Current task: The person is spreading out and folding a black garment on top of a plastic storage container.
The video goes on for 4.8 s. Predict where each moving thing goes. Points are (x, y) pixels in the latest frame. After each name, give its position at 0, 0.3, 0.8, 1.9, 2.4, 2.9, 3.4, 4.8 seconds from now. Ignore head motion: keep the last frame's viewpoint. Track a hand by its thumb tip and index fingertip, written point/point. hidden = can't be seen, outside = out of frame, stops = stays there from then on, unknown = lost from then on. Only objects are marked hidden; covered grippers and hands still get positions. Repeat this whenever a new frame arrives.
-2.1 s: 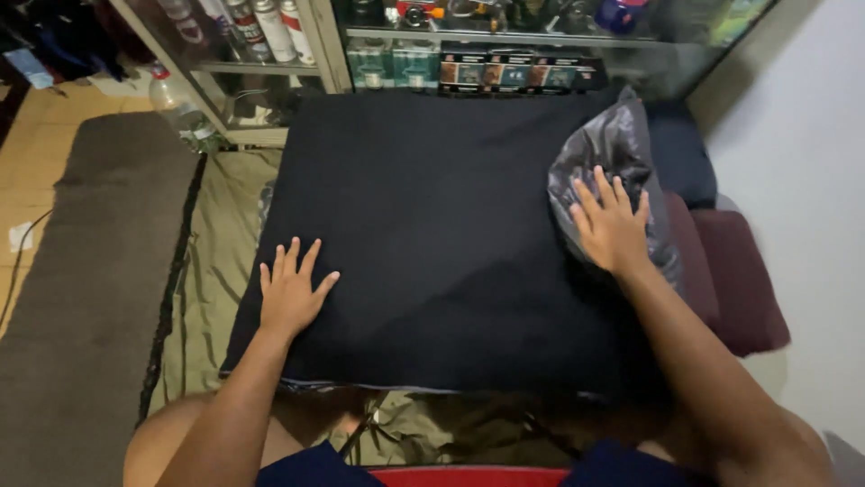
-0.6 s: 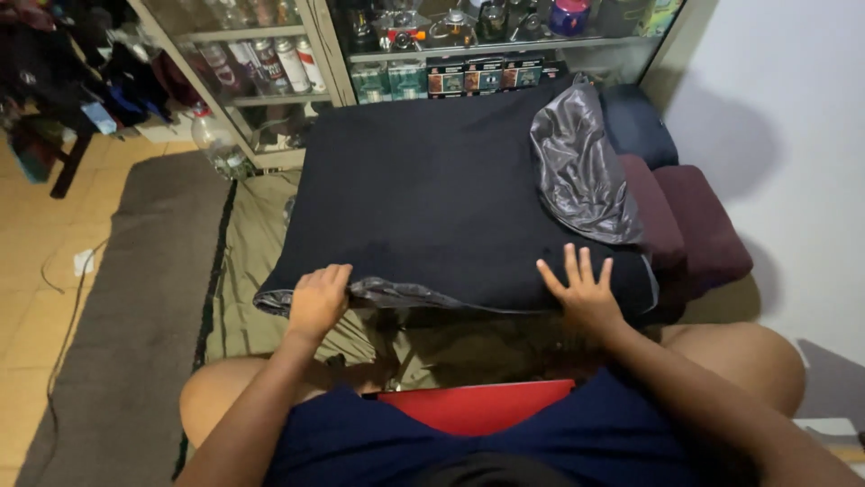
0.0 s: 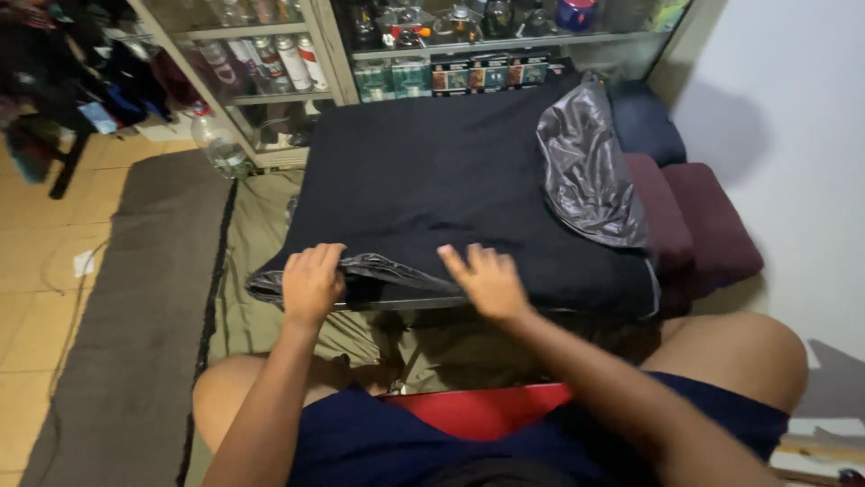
black garment with shiny gray lining: (462, 198) (471, 193) (473, 214) (466, 211) (470, 210) (471, 210) (472, 210) (484, 226)
left hand: (335, 270)/(342, 250) (318, 289)/(321, 270) (262, 308)/(274, 312) (286, 234)/(280, 236) (453, 247)/(448, 221) (308, 246)/(269, 249) (299, 235)/(288, 269) (424, 239)/(408, 238)
right hand: (470, 272)/(447, 250) (608, 267)/(599, 251) (701, 293)/(659, 284) (625, 196)/(642, 189) (510, 238)/(511, 211) (628, 206)/(662, 194) (636, 206)/(666, 239) (576, 219)/(597, 213)

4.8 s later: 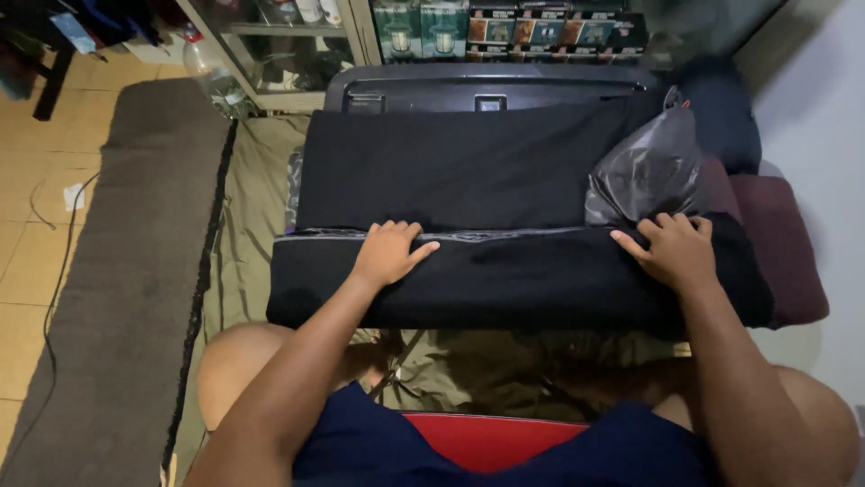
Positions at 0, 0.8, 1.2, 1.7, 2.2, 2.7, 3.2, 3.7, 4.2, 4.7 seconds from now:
black garment with shiny gray lining: (507, 225) (505, 229) (509, 228) (497, 226) (489, 230) (504, 208) (509, 221) (509, 236) (505, 234) (499, 230)
left hand: (436, 245)/(417, 237) (421, 259)/(379, 274) (323, 240)/(311, 257) (335, 162)/(347, 132) (315, 141)/(335, 127) (278, 135)/(293, 123) (292, 195)/(312, 170) (308, 200)/(318, 196) (309, 199)/(316, 197) (453, 219)/(469, 205)
right hand: (619, 240)/(646, 235) (635, 247)/(662, 263) (637, 243)/(654, 248) (648, 157)/(635, 124) (647, 153)/(622, 100) (712, 123)/(698, 110) (716, 219)/(706, 183) (710, 222)/(691, 215) (705, 225)/(689, 215) (593, 233)/(588, 223)

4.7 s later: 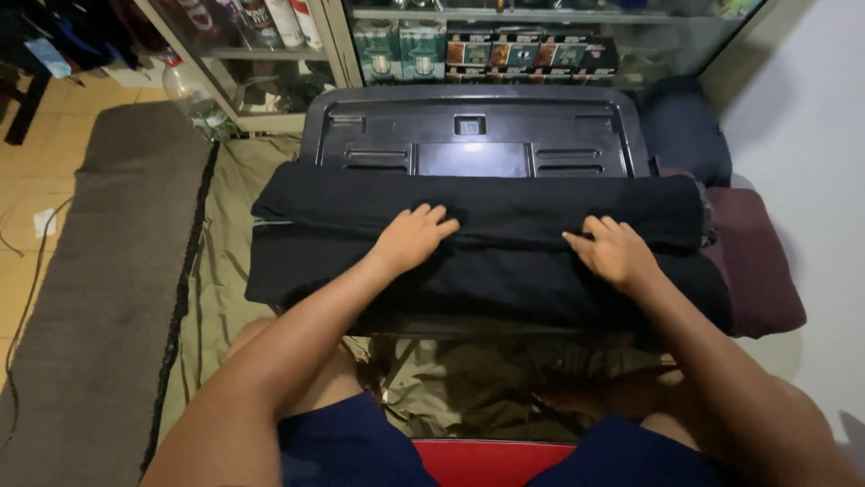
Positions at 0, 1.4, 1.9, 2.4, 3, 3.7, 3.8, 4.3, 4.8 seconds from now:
black garment with shiny gray lining: (484, 250) (496, 252) (494, 257) (498, 249) (494, 253) (495, 251) (494, 248) (506, 251) (491, 243)
left hand: (437, 240)/(453, 227) (315, 240)/(301, 226) (280, 253)/(270, 229) (253, 226)/(259, 223) (397, 237)/(389, 234) (435, 254)/(444, 238) (434, 252)/(441, 244) (351, 217)/(312, 174) (301, 189)/(287, 177)
right hand: (578, 252)/(572, 241) (572, 256)/(590, 253) (668, 301)/(669, 278) (691, 241)/(693, 229) (658, 235)/(652, 226) (506, 269)/(502, 247) (507, 258)/(505, 244) (542, 247)/(552, 221) (581, 235)/(580, 210)

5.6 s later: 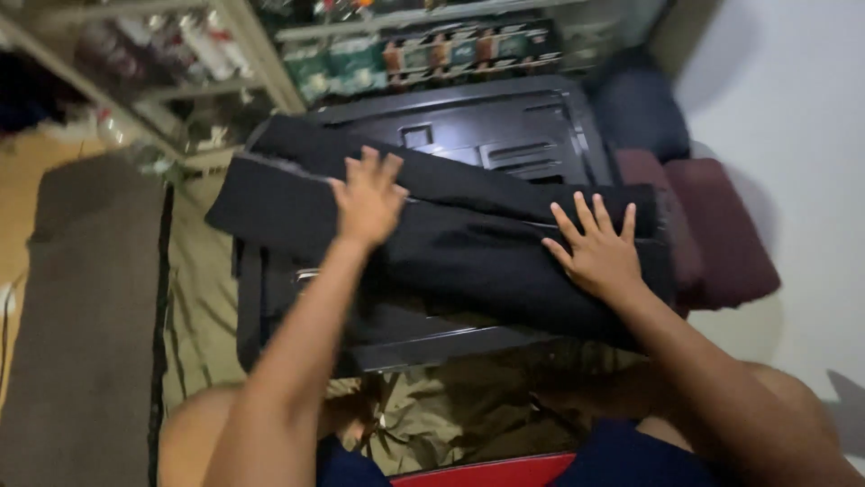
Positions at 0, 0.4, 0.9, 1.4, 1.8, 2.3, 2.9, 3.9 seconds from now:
black garment with shiny gray lining: (449, 233) (450, 228) (445, 228) (443, 226) (461, 229) (586, 264) (474, 238) (465, 233)
left hand: (403, 194)/(399, 161) (579, 261)/(573, 224) (637, 284)/(625, 246) (633, 274)/(623, 246) (607, 253)/(598, 211) (562, 270)/(555, 232) (350, 201)/(391, 213) (343, 223)/(338, 220)
right hand: (549, 242)/(555, 207) (637, 254)/(653, 227) (627, 259)/(648, 269) (647, 238)/(668, 238) (667, 230)/(674, 233) (835, 227)/(852, 227) (437, 106)/(448, 97) (373, 146)/(401, 145)

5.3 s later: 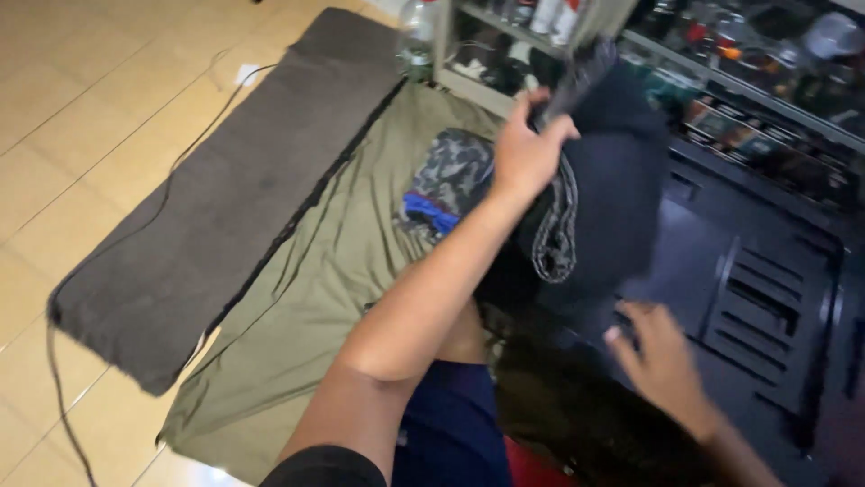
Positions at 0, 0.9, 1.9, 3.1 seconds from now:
black garment with shiny gray lining: (595, 169) (337, 179) (391, 257) (410, 285)
left hand: (568, 130)/(553, 103) (300, 178)/(279, 163) (350, 279)/(360, 282) (384, 339)/(376, 331)
right hand: (615, 336)/(623, 307) (558, 384)/(573, 328) (566, 379)/(577, 324) (574, 353)/(587, 322)

